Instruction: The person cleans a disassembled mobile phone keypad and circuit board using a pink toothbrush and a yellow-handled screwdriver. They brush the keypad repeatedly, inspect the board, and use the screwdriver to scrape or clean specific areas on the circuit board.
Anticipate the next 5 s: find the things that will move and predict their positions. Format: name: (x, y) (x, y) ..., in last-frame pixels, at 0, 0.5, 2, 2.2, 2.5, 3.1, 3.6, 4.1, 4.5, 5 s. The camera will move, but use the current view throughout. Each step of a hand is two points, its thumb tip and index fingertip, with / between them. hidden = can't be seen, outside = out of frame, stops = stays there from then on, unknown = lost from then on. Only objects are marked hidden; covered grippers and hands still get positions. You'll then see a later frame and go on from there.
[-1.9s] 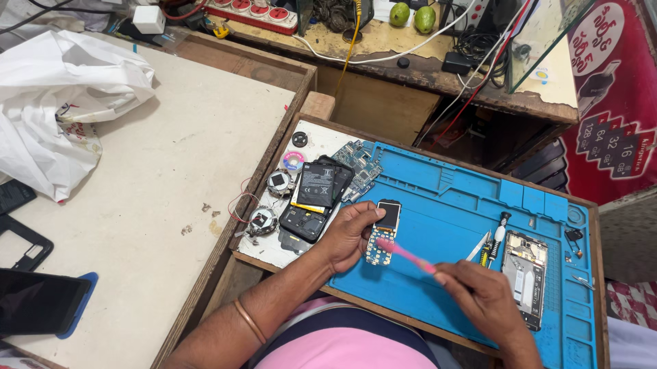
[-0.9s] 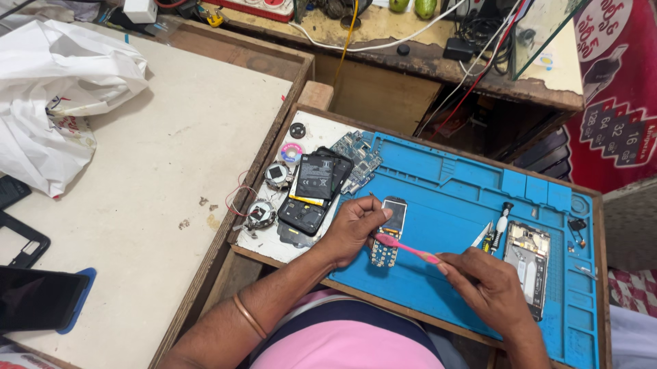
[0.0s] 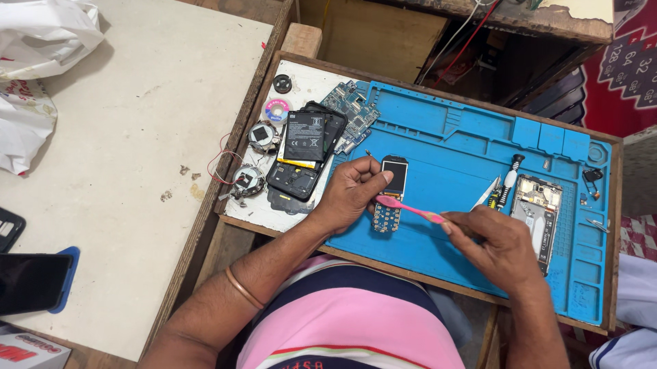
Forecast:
keypad phone circuit board with screen: (390, 195) (390, 194) (389, 193) (390, 195) (391, 196) (383, 189) (380, 184) stops
pink toothbrush: (433, 217) (434, 229) (442, 227) (445, 217) (428, 220) (421, 232) (460, 208) (431, 213) (407, 224) (403, 227)
left hand: (389, 176)/(384, 186) (389, 172)/(380, 185) (385, 172)/(381, 183) (388, 172)/(383, 184) (387, 176)/(381, 187) (379, 166)/(376, 178) (376, 163)/(373, 173) (374, 163)/(374, 171) (372, 163)/(375, 169) (371, 158)/(374, 167)
right hand: (447, 229)/(447, 217) (448, 239)/(447, 225) (456, 238)/(459, 227) (460, 228)/(457, 215) (440, 228)/(437, 218) (432, 242)/(426, 230) (475, 219)/(450, 222) (449, 218)/(425, 227) (419, 235)/(399, 239) (411, 240)/(396, 236)

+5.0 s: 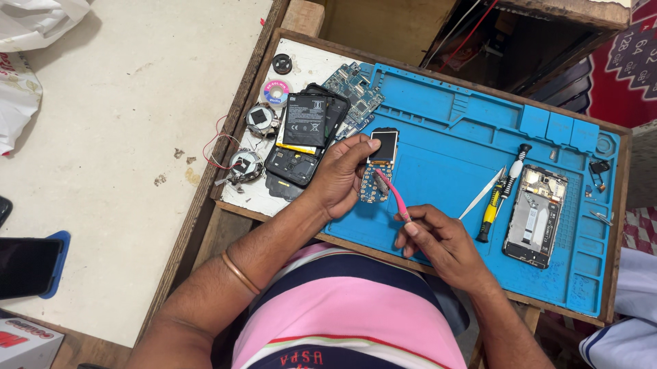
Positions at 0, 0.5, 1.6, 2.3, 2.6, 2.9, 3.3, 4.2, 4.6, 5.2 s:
pink toothbrush: (404, 213) (404, 208) (411, 210) (408, 216) (408, 220) (425, 206) (430, 201) (399, 216) (397, 215) (401, 211)
right hand: (412, 226)/(397, 221) (406, 223)/(404, 212) (408, 220)/(415, 206) (409, 228)/(410, 214) (407, 232)/(410, 215) (420, 221)/(424, 204) (428, 212)/(433, 199) (403, 231)/(391, 224) (398, 230)/(390, 220) (398, 229)/(403, 215)

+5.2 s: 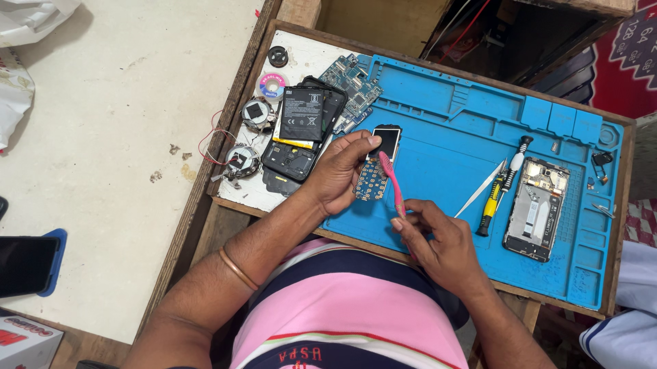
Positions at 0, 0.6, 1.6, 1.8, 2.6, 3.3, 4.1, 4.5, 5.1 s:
pink toothbrush: (399, 205) (405, 214) (422, 203) (432, 196) (440, 210) (433, 214) stops
right hand: (397, 224)/(401, 209) (403, 226)/(409, 209) (429, 216)/(426, 196) (437, 207)/(435, 189) (448, 222)/(447, 202) (444, 225)/(439, 206) (441, 224)/(439, 212) (439, 229)/(438, 218) (440, 229)/(440, 218)

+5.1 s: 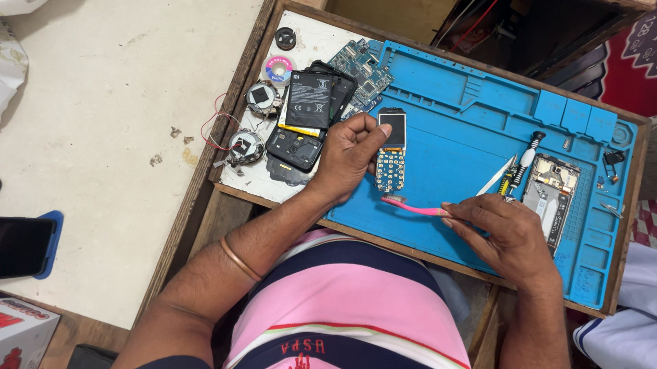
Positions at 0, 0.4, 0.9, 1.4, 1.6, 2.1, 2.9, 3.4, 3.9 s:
keypad phone circuit board with screen: (391, 150) (391, 150) (392, 151) (392, 148) (393, 148) (379, 148) (422, 172) (441, 158) (444, 159)
pink toothbrush: (438, 211) (441, 210) (438, 209) (444, 211) (434, 208) (451, 191) (440, 192) (433, 193) (433, 193)
left hand: (387, 129)/(381, 142) (387, 130)/(383, 141) (388, 131)/(384, 142) (388, 128)/(383, 140) (390, 127)/(383, 141) (376, 126)/(368, 140) (429, 154)/(424, 165) (449, 138)/(445, 147) (449, 142)/(448, 147)
right hand: (448, 223)/(448, 212) (451, 220)/(451, 211) (449, 220)/(450, 210) (454, 223)/(454, 209) (448, 221)/(446, 208) (462, 207)/(464, 191) (448, 170)/(429, 165) (462, 154)/(451, 144) (466, 158)/(456, 146)

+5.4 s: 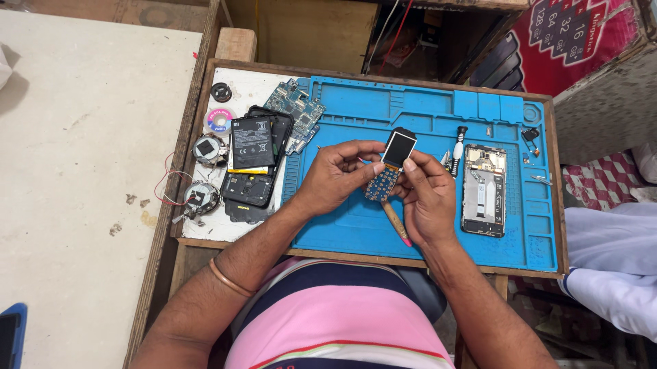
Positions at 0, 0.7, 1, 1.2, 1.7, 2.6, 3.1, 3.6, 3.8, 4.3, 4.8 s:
left hand: (377, 169)/(385, 147) (378, 169)/(385, 144) (378, 167)/(385, 145) (376, 164)/(383, 146) (377, 165)/(382, 154) (377, 169)/(380, 156) (381, 170)/(395, 155) (382, 173)/(398, 149) (382, 171)/(395, 147) (381, 169)/(390, 148) (380, 171)/(384, 154)
right hand: (411, 164)/(401, 153) (405, 170)/(402, 156) (403, 171)/(401, 158) (402, 172)/(399, 160) (409, 168)/(407, 148) (405, 169)/(399, 157) (382, 188)/(392, 173) (382, 187)/(397, 168) (385, 186)/(404, 165) (398, 179)/(410, 161) (407, 170)/(410, 148)

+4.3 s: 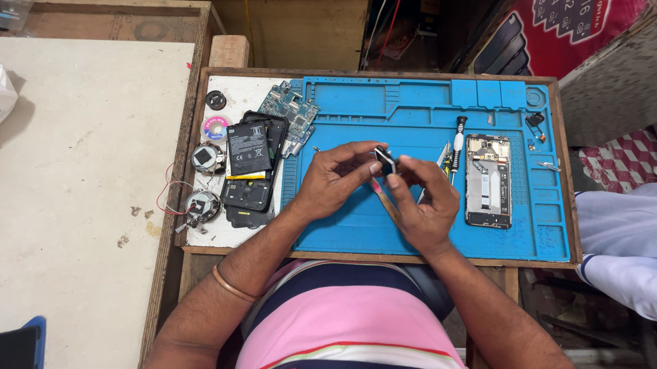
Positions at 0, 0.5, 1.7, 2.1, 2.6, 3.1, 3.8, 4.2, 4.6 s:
keypad phone circuit board with screen: (385, 162) (386, 173) (383, 180) (377, 177) stops
left hand: (374, 168)/(382, 146) (374, 170)/(377, 152) (376, 176)/(382, 167) (371, 169)/(372, 169) stops
right hand: (392, 177)/(403, 159) (400, 168)/(403, 145) (399, 166)/(401, 146) (394, 168)/(396, 145) (389, 171)/(391, 145) stops

